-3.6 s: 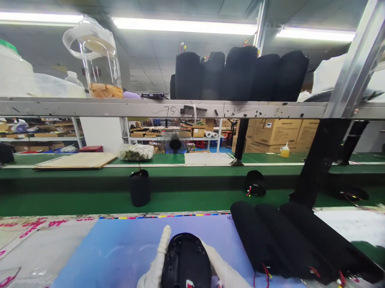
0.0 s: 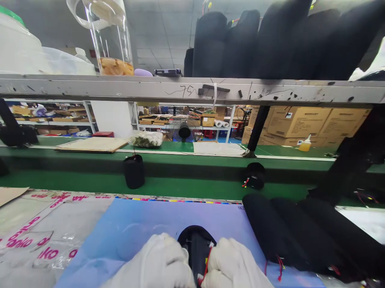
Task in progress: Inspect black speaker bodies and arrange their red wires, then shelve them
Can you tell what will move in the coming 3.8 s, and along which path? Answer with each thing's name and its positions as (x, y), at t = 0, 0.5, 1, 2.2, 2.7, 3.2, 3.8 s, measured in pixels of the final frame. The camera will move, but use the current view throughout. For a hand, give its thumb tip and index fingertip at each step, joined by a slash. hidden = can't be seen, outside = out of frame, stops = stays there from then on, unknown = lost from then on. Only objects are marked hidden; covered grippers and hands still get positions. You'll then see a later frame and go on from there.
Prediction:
black cylindrical speaker body: (196, 254) (198, 256) (196, 257) (198, 261) (185, 176) (183, 173) (179, 165)

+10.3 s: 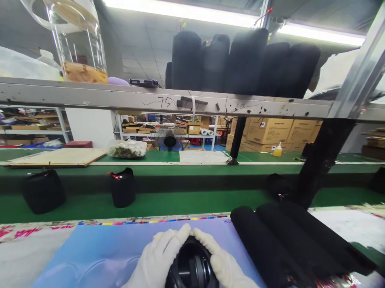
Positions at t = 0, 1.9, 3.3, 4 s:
black cylindrical speaker body: (191, 266) (188, 278) (181, 268) (176, 262)
left hand: (185, 266)/(186, 227) (176, 241)/(178, 228) (170, 234)/(163, 247) (177, 233)/(170, 252)
right hand: (210, 262)/(191, 231) (206, 248)/(201, 217) (186, 232)/(184, 225) (191, 240)/(189, 235)

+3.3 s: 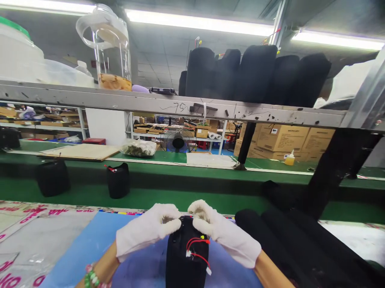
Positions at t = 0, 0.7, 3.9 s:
black cylindrical speaker body: (188, 254) (184, 237) (188, 247)
left hand: (179, 225)/(172, 235) (184, 225)/(178, 241) (188, 274)/(181, 266)
right hand: (193, 225)/(191, 219) (197, 232)/(195, 227) (186, 268)/(196, 266)

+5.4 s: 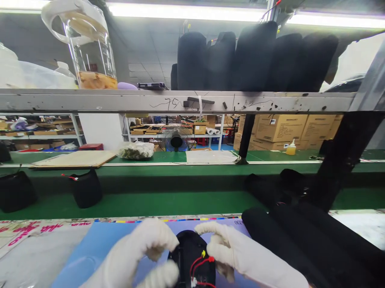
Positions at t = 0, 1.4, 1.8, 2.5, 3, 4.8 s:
black cylindrical speaker body: (191, 261) hidden (178, 190) stops
black cylindrical speaker body: (268, 236) (268, 236) (265, 249) (197, 265) (194, 259) (190, 257)
left hand: (171, 252)/(170, 249) (157, 210)/(161, 218) (183, 226)/(182, 239) (189, 252)/(185, 225) (190, 276)/(184, 224) (179, 240)/(191, 216)

